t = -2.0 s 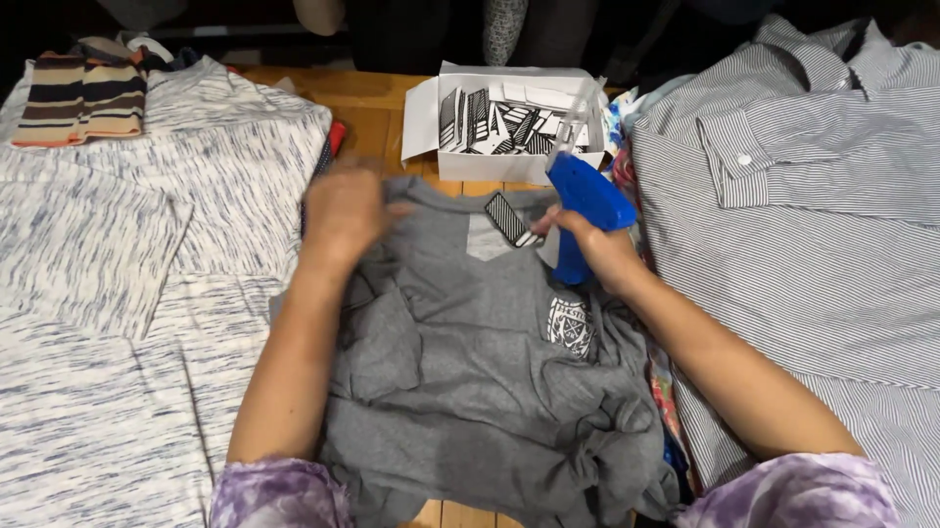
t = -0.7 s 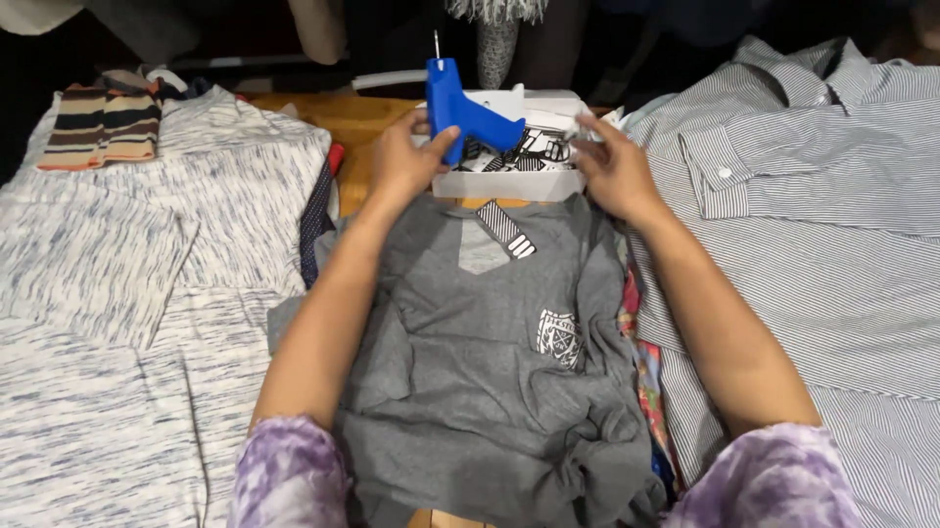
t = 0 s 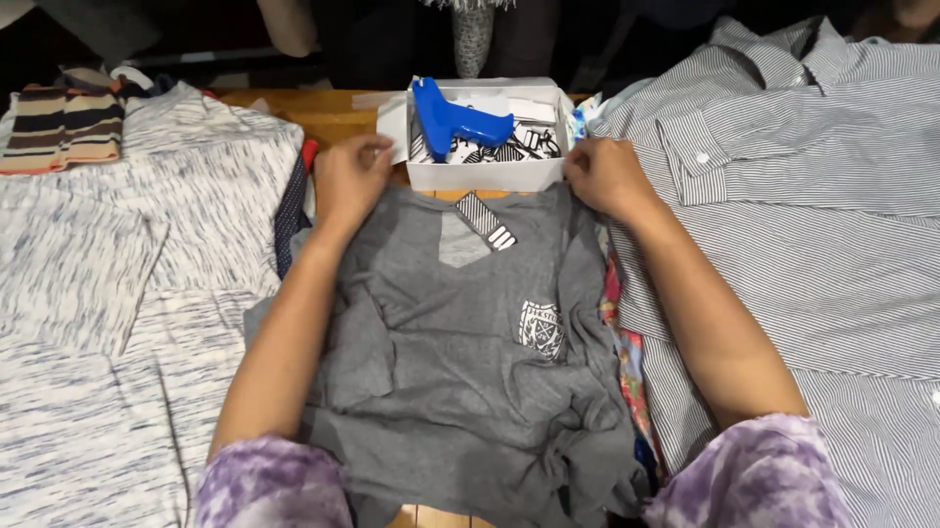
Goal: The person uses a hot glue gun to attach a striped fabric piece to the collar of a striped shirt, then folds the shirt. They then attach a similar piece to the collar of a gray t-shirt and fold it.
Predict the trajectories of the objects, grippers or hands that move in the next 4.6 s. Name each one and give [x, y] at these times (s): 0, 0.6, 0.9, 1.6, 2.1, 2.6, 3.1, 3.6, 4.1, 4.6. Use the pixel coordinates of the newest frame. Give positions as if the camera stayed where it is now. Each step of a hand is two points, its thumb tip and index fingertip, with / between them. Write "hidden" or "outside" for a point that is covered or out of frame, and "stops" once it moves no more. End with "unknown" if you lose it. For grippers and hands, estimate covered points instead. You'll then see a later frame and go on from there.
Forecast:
gray long-sleeve t-shirt: [458, 355] [454, 345] [453, 312] [466, 343] [467, 356] [472, 361] [476, 361] [442, 351] [438, 338] [427, 345]
left hand: [392, 153]/[389, 144] [336, 176]/[331, 164] [286, 129]/[288, 126] [536, 271]/[556, 248] [535, 192]/[573, 161] [589, 208]/[585, 164] [536, 192]/[550, 181] [224, 215]/[224, 225] [135, 227]/[130, 225] [92, 252]/[86, 253]
right hand: [567, 166]/[569, 162] [574, 190]/[577, 176] [560, 98]/[580, 96] [581, 310]/[596, 305] [598, 299]/[592, 280] [760, 184]/[775, 160] [723, 192]/[716, 176] [573, 190]/[557, 160] [548, 228]/[572, 204] [559, 176]/[564, 184]

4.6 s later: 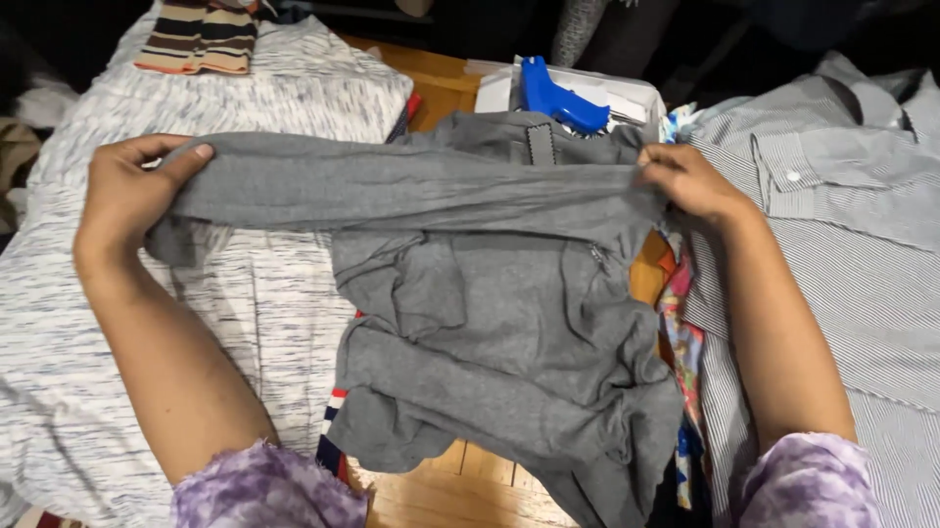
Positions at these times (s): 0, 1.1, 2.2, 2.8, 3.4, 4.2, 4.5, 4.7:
gray long-sleeve t-shirt: [499, 301] [496, 306] [500, 304] [504, 305] [513, 315] stops
left hand: [209, 150]/[203, 151] [174, 107]/[167, 115] [431, 187]/[406, 177] [420, 218]/[389, 200] [459, 223]/[428, 218] [466, 230]/[442, 223] [485, 219]/[462, 214] [490, 221]/[470, 196]
right hand: [644, 173]/[647, 181] [619, 151]/[622, 144] [634, 208]/[643, 212] [619, 243]/[635, 241] [605, 247]/[650, 233] [606, 264]/[651, 269] [588, 252]/[608, 243] [578, 244]/[597, 224]

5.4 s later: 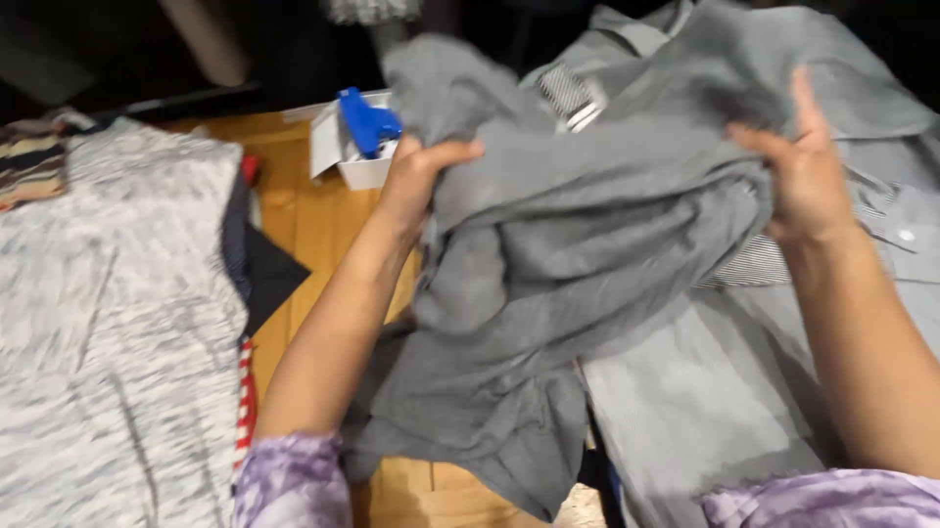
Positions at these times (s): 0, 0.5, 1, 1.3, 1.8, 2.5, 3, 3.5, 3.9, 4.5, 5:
gray long-sleeve t-shirt: [551, 249] [645, 268] [644, 269] [653, 221] [624, 226] [635, 216] [638, 219] [656, 201] [644, 207] [666, 188] [738, 178]
left hand: [481, 150]/[475, 113] [580, 156]/[562, 119] [613, 96]/[611, 73] [572, 47]/[601, 20] [566, 70]/[568, 41] [525, 182]/[525, 170] [534, 179]/[538, 198] [606, 77]/[581, 22] [575, 86]/[562, 59] [603, 170]/[590, 115] [626, 180]/[612, 192]
right hand: [729, 132]/[773, 54] [808, 191]/[828, 170] [827, 127]/[832, 133] [900, 66]/[917, 51] [814, 81]/[833, 103] [812, 185]/[819, 177] [822, 191]/[824, 219] [839, 60]/[856, 47] [800, 86]/[823, 77] [784, 173]/[833, 145] outside

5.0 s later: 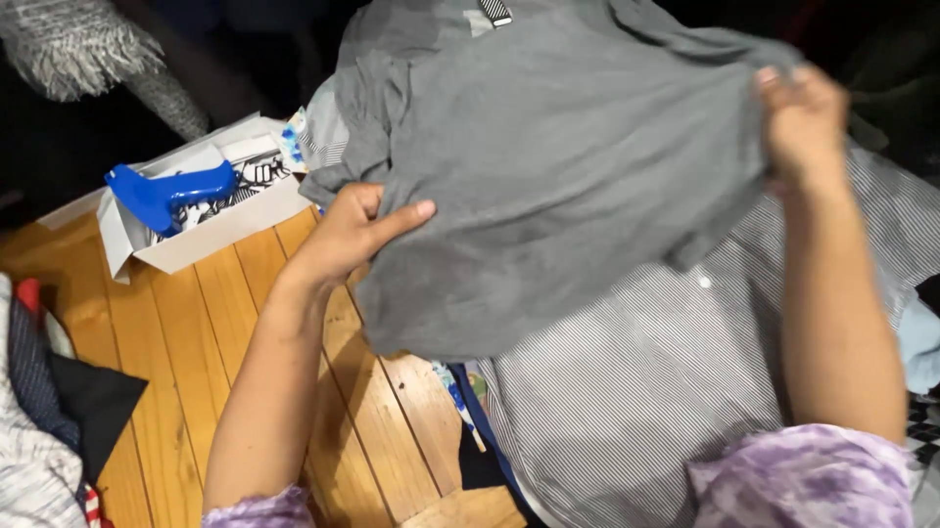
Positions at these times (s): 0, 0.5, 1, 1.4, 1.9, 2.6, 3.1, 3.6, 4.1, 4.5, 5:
gray long-sleeve t-shirt: [551, 161] [577, 182] [597, 177] [625, 194] [610, 210] [664, 252] [630, 229] [614, 234] [616, 233] [607, 225] [583, 221]
left hand: [432, 210]/[426, 225] [506, 218]/[482, 230] [542, 281]/[495, 291] [628, 328]/[582, 351] [631, 384]/[599, 367] [751, 477]/[710, 521] [665, 374]/[628, 383] [524, 317]/[547, 277] [537, 287]/[543, 283] [503, 89]/[504, 73] [486, 73]/[468, 75]
right hand: [759, 73]/[769, 95] [723, 126]/[725, 133] [822, 151]/[844, 176] [881, 177]/[888, 202] [866, 251]/[880, 274] outside [822, 223]/[828, 220] [654, 103]/[674, 97] [683, 108]/[687, 105] [643, 41]/[646, 39] outside

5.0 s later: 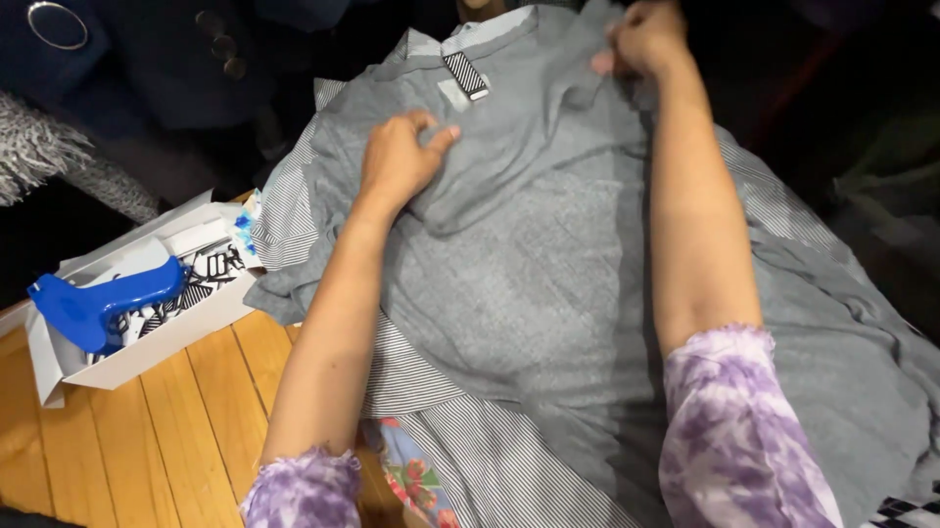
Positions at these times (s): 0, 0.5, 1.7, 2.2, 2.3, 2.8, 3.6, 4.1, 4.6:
gray long-sleeve t-shirt: [573, 279] [566, 284] [559, 277] [562, 265] [562, 265] [613, 279] [531, 331] [459, 358] [448, 322]
left hand: [458, 136]/[439, 136] [445, 144]/[427, 133] [348, 99]/[333, 97] [330, 184]/[308, 153] [324, 223]/[305, 195] [310, 337]/[300, 305] outside outside outside
right hand: [612, 32]/[610, 36] [586, 47]/[591, 57] [565, 22]/[571, 19] [490, 73]/[483, 55] [437, 111]/[427, 104] [347, 296]/[327, 273] [146, 482]/[130, 449] outside outside

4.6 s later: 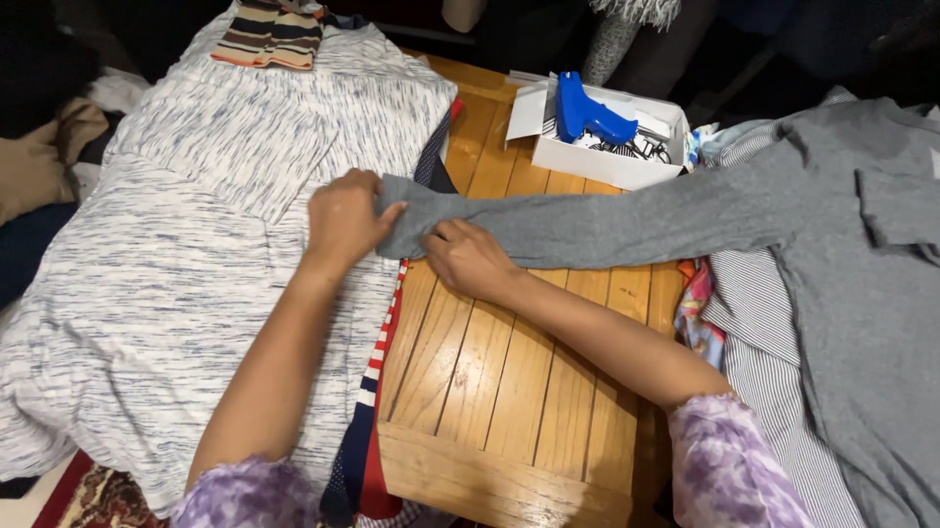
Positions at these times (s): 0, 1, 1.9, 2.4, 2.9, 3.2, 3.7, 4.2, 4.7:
gray long-sleeve t-shirt: [874, 315] outside outside outside outside outside [922, 391] [929, 364] outside
left hand: [404, 205]/[379, 195] [697, 204]/[706, 178] [708, 218]/[699, 185] [712, 182]/[697, 181] [932, 190]/[929, 190] [854, 195]/[842, 185] [797, 165]/[792, 154] [796, 119]/[776, 122] [864, 174]/[880, 162]
right hand: [426, 257]/[428, 247] [797, 132]/[784, 146] outside [758, 243]/[767, 219] outside outside outside outside outside

